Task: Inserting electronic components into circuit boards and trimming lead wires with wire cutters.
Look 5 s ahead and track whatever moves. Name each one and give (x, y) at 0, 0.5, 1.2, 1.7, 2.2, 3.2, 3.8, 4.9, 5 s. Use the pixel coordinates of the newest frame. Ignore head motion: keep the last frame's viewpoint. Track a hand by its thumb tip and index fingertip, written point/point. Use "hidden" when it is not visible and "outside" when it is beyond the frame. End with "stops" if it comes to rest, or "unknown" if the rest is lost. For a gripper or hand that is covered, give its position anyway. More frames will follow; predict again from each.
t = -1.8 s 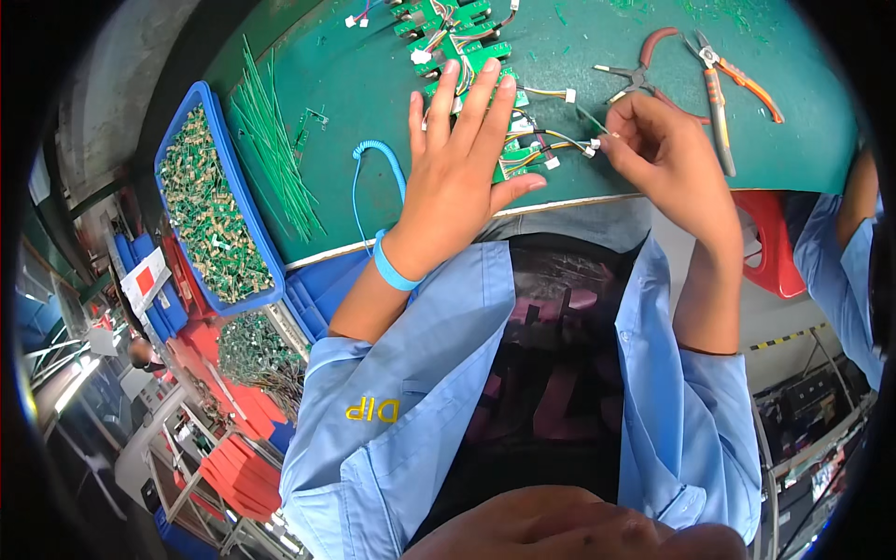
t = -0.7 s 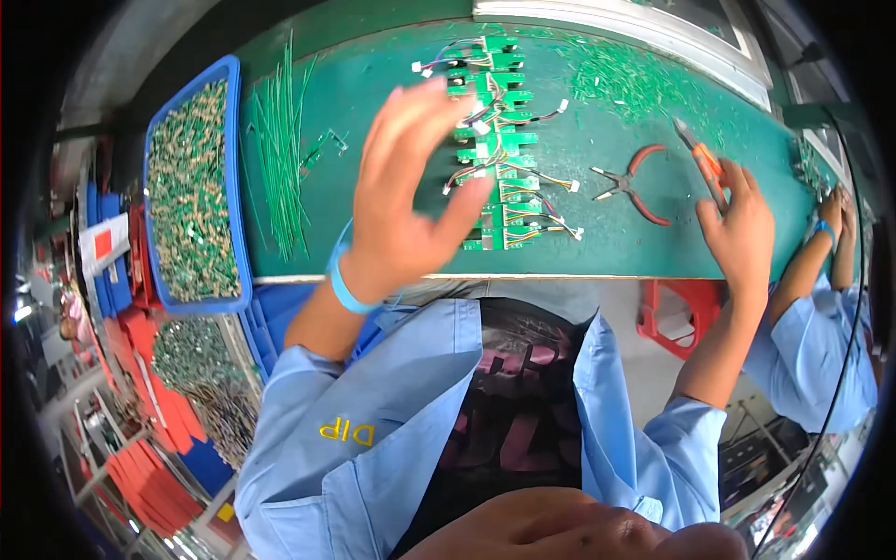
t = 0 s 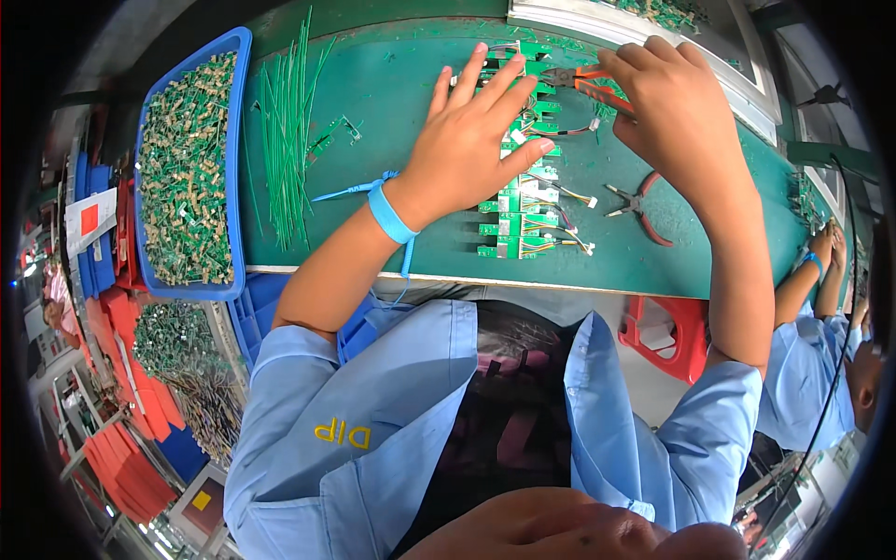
orange-handled wire cutters: (591, 87) (620, 81) (588, 123) (587, 125) (597, 140) (590, 182) (591, 234) (585, 276) (580, 279)
right hand: (642, 105)/(611, 54) (664, 120)/(655, 88) (649, 141)/(612, 90) (644, 137)/(609, 91) (642, 155)/(637, 124) (652, 193)/(618, 139) (646, 255)/(621, 199) (630, 297)/(616, 242) (624, 293)/(609, 241)

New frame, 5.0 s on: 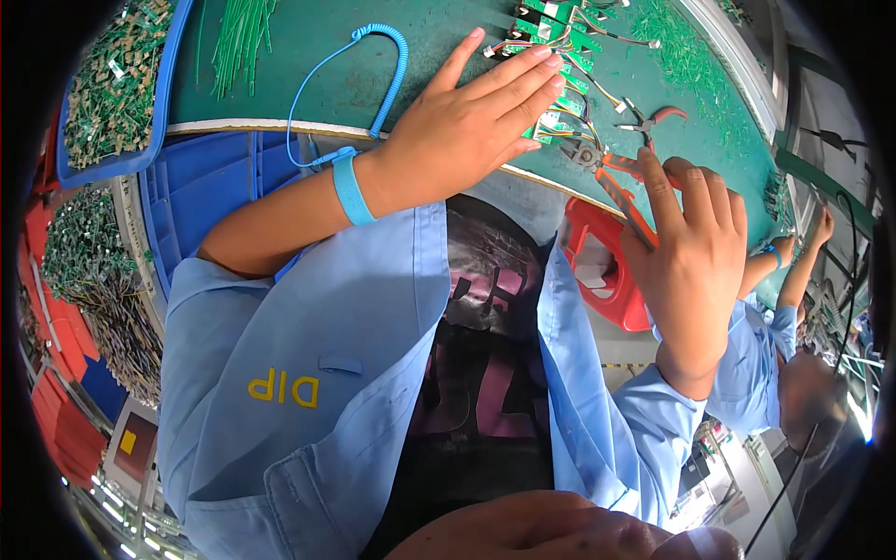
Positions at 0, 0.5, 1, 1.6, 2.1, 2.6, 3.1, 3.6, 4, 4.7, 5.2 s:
orange-handled wire cutters: (616, 178) (611, 181) (712, 154) (685, 191) (685, 191) (685, 191) (685, 191) (707, 180) (614, 191) (583, 184) (575, 178)
batch of green circuit boards with wire connectors: (560, 48) (560, 48) (560, 48) (541, 41) (541, 47) (513, 55) (513, 74) (506, 82) (510, 79) (499, 78) (500, 77)
left hand: (530, 145)/(561, 88) (526, 136)/(564, 79) (486, 178)/(514, 132) (499, 136)/(517, 116) (497, 91)/(513, 79) (468, 136)/(478, 118) (452, 139)/(463, 125) (468, 156)/(470, 136) (427, 182)/(416, 135) (464, 154)/(512, 138) (474, 150)/(508, 140)
right hand: (637, 213)/(642, 151) (627, 221)/(635, 169) (698, 179)/(721, 162) outside outside (580, 12)/(591, 5) (662, 192)/(701, 178) (667, 198)/(687, 185) (578, 240)/(575, 207) (562, 238)/(553, 209) (558, 236)/(548, 200)

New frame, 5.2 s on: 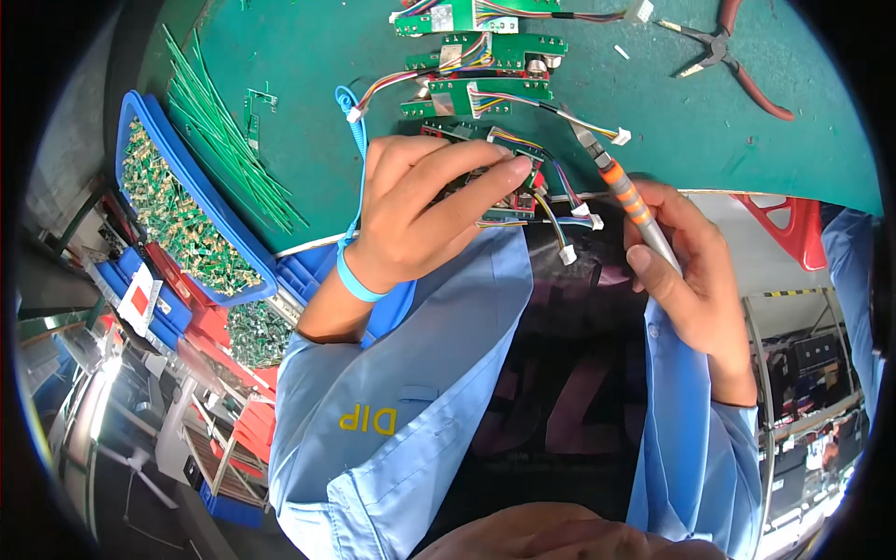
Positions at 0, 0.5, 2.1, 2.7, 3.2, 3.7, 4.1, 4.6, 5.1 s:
orange-handled wire cutters: (622, 186) (607, 179) (615, 150) (643, 96) (626, 64) (640, 56) (651, 50) (772, 51) (807, 92)
batch of green circuit boards with wire connectors: (476, 84) (501, 79) (528, 73) (520, 50) (513, 19) (515, 14) (515, 16) (504, 18) (486, 29)
left hand: (497, 191)/(520, 169) (520, 189)/(523, 119) (509, 176)/(524, 113) (536, 206)/(511, 88) (557, 191)/(494, 12) (547, 176)/(500, 16) (542, 167)/(503, 18) (530, 172)/(491, 26) (380, 330)/(396, 267)
right hand: (632, 258)/(619, 202) (593, 255)/(586, 184) (627, 230)/(614, 174) (661, 171)/(627, 128) (650, 138)/(617, 100) (647, 124)/(632, 78) (671, 108)/(639, 72) (749, 102)/(752, 64) unknown

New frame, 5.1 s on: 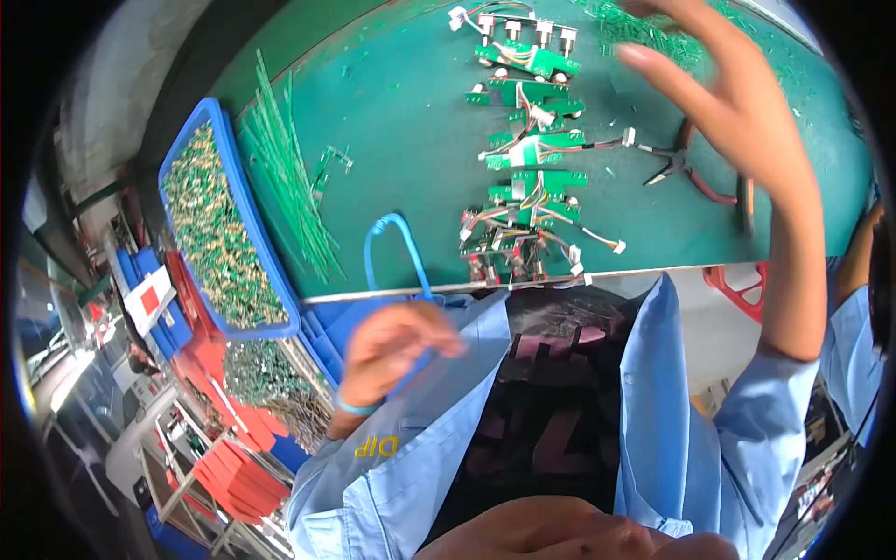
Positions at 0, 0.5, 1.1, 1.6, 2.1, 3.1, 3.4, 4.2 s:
orange-handled wire cutters: (746, 196) (746, 196) (746, 196) (746, 196) (746, 196) (746, 196) (746, 196) (776, 137)
batch of green circuit boards with wire connectors: (528, 151) (536, 166) (530, 160) (768, 110) hidden hidden hidden hidden
small green circuit board: hidden hidden hidden hidden hidden outside hidden (518, 70)
left hand: (415, 366)/(435, 318) (484, 280)/(502, 223) (507, 212)/(469, 135) (792, 158)/(772, 107) (865, 215)/(844, 141) (480, 131)/(499, 90) (526, 110)/(544, 70) (506, 85)/(521, 48)
right hand: (634, 60)/(635, 20) (511, 113)/(523, 65) (552, 218)/(573, 109) (788, 175)/(797, 88) unknown

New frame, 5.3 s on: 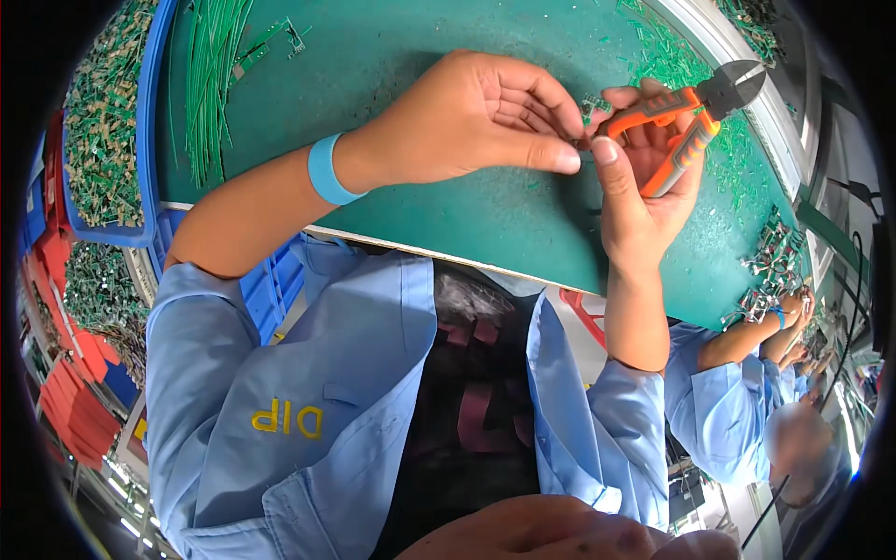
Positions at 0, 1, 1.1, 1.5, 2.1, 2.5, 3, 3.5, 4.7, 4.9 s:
orange-handled wire cutters: (682, 119) (598, 115) (600, 114) (593, 124) (595, 125) (602, 133) (662, 134) (752, 133) (768, 42) (782, 45)
small green circuit board: (594, 112) (555, 57) (554, 50) (563, 60) (564, 56) (561, 57) (599, 122) hidden hidden hidden
left hand: (553, 159)/(567, 135) (548, 61)/(560, 10) (546, 55)/(561, 12) (538, 74)/(562, 27) (536, 75)/(560, 25) (537, 80)/(553, 29) (551, 143)/(580, 97) (537, 140)/(567, 114) (524, 115)/(549, 94) (521, 108)/(543, 83)
right hand: (599, 142)/(653, 82) (575, 149)/(604, 97) (575, 149)/(604, 97) (573, 153)/(597, 96) (577, 154)/(600, 96) (566, 151)/(597, 117) (593, 155)/(617, 118) (686, 121)/(706, 98) (742, 43)/(762, 51) (754, 46)/(774, 52)

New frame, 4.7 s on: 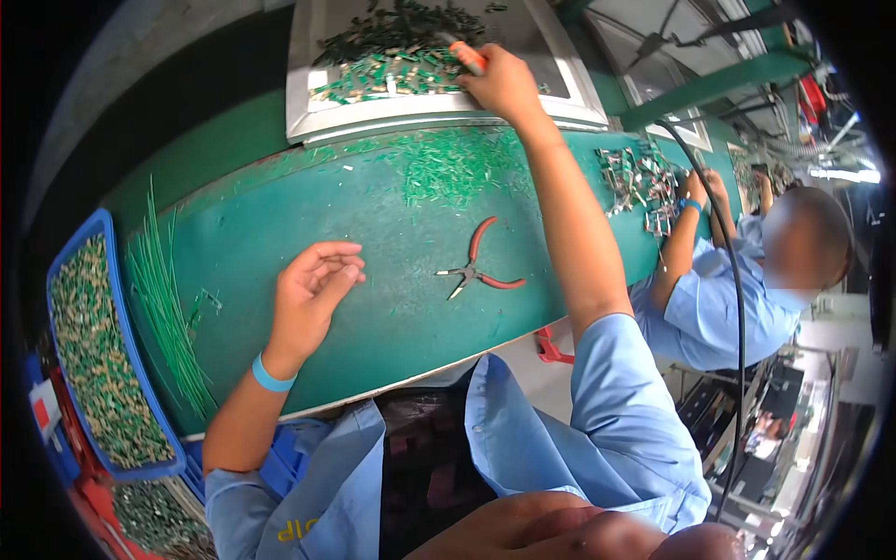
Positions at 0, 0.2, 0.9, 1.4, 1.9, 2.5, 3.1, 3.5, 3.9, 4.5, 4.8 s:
orange-handled wire cutters: (469, 57) (474, 47) (397, 203) (382, 221) (376, 237) (389, 228) (464, 143) (477, 62) (486, 41) (499, 34) (400, 182)
small green circuit board: hidden hidden (345, 240) (319, 227) (308, 227) (319, 224) hidden hidden hidden hidden hidden
small green circuit board: hidden hidden hidden hidden hidden hidden hidden hidden hidden (476, 56) (362, 225)
left hand: (354, 277)/(359, 253) (350, 274)/(354, 248) (334, 249)/(335, 220) (303, 233)/(310, 202) (299, 232)/(306, 200) (309, 232)/(313, 203) (352, 261)/(355, 230) (351, 264)/(359, 240) (351, 264)/(361, 242) (354, 268)/(356, 237) (357, 261)/(350, 216)
right hand: (464, 76)/(482, 62) (471, 68)/(486, 53) (359, 253)/(364, 221) (373, 255)/(371, 226) (375, 262)/(365, 230) (376, 266)/(378, 245) (422, 165)/(426, 150) (464, 89)/(477, 75) (471, 63)/(483, 54) (465, 66)/(477, 57) (376, 220)/(376, 204)

